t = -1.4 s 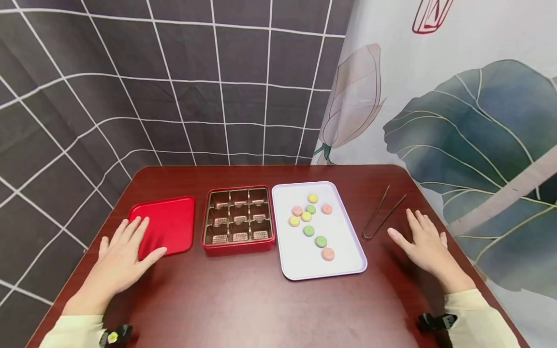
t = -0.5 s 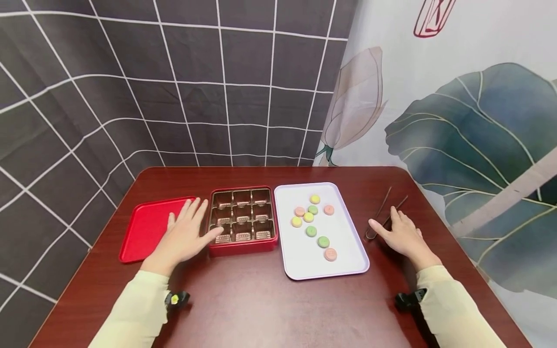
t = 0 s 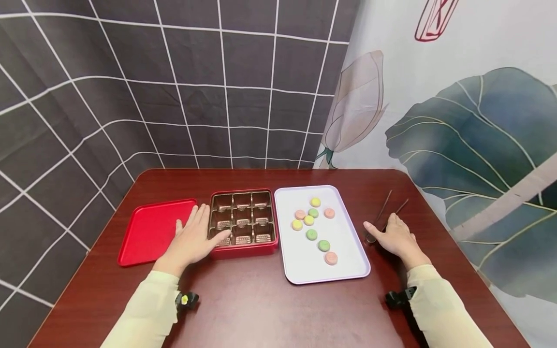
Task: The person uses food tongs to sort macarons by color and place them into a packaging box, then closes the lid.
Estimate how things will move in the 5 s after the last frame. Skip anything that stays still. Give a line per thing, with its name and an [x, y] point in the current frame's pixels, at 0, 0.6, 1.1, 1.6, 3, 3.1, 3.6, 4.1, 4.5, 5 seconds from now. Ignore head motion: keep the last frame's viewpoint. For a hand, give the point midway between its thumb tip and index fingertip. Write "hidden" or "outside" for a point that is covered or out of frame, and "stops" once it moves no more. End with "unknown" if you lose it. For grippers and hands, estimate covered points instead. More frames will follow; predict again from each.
metal food tongs: [387, 215] [385, 213] [380, 211] [370, 206] [373, 206] [373, 206] [372, 207] [372, 207] [368, 208] [363, 216]

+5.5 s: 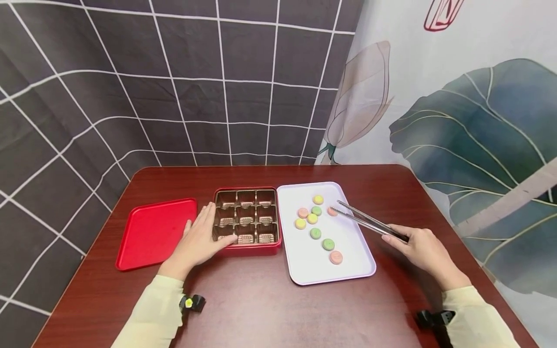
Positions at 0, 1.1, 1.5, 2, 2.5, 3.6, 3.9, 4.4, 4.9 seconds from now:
metal food tongs: [371, 222] [366, 225] [366, 225] [366, 225] [366, 223] [347, 214] [340, 215] [332, 218] [318, 216]
red box with gold compartments: [246, 219] [246, 219] [246, 219] [246, 219] [246, 219] [247, 230] [247, 233] [249, 239] [248, 240]
pink macaron: [332, 211] [332, 211] [333, 210] [333, 211] [332, 207] [310, 201] [302, 203] [293, 205] [279, 209]
right hand: [391, 234] [386, 237] [387, 237] [386, 236] [385, 235] [368, 226] [361, 226] [351, 227] [338, 224]

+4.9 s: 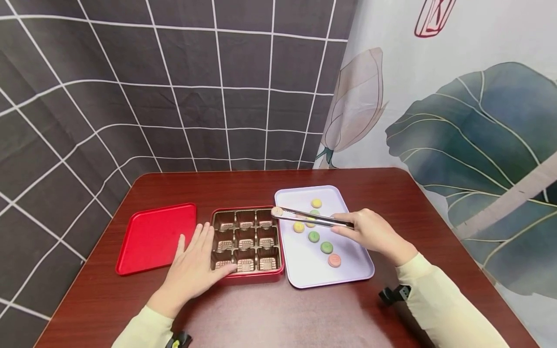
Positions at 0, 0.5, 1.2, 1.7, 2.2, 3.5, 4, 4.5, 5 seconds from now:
metal food tongs: [315, 218] [303, 215] [297, 214] [295, 212] [292, 209] [295, 209] [306, 206] [325, 211] [336, 217]
pink macaron: [277, 212] [267, 214] [263, 219] [263, 220] [263, 222] stops
right hand: [335, 226] [325, 222] [316, 216] [313, 213] [311, 209] [316, 207] [328, 208] [350, 213] [360, 223]

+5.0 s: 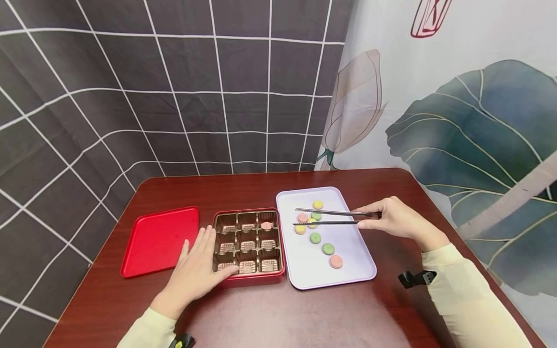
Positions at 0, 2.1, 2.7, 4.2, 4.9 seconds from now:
metal food tongs: [336, 217] [336, 216] [332, 216] [327, 218] [317, 225]
pink macaron: [303, 217] [303, 219] [300, 218] [290, 218] [277, 227]
right hand: [361, 223] [355, 221] [351, 222] [348, 224] [337, 229]

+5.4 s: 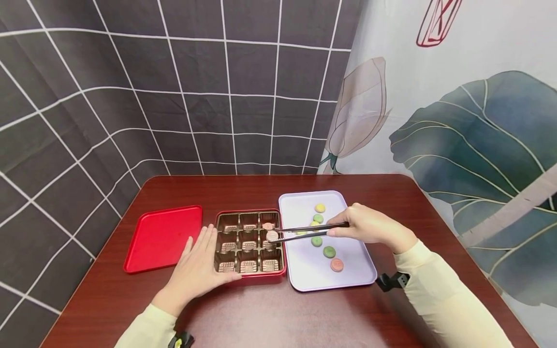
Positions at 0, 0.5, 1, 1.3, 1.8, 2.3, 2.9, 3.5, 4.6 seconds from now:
metal food tongs: [311, 231] [306, 231] [299, 230] [295, 229] [295, 230] [306, 229] [348, 235] [378, 249] [386, 263]
right hand: [331, 235] [325, 235] [319, 233] [315, 232] [315, 232] [330, 232] [372, 240] [404, 255] [412, 269]

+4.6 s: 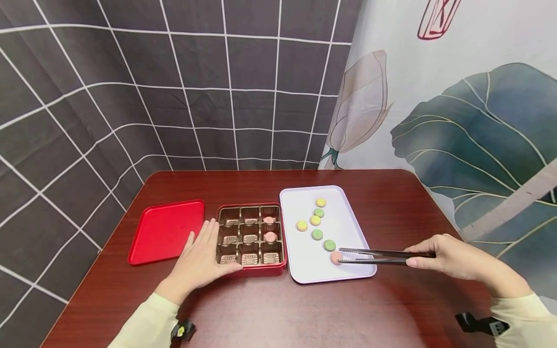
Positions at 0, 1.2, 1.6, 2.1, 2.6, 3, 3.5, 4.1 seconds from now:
metal food tongs: [386, 256] [366, 258] [363, 257] [365, 258] [365, 258] [358, 253] [341, 244] [319, 241]
pink macaron: [336, 257] [323, 258] [322, 258] [322, 258] [322, 257] [315, 252] [298, 244] [278, 246]
right hand: [411, 262] [389, 263] [385, 263] [387, 264] [387, 265] [382, 259] [365, 249] [343, 245]

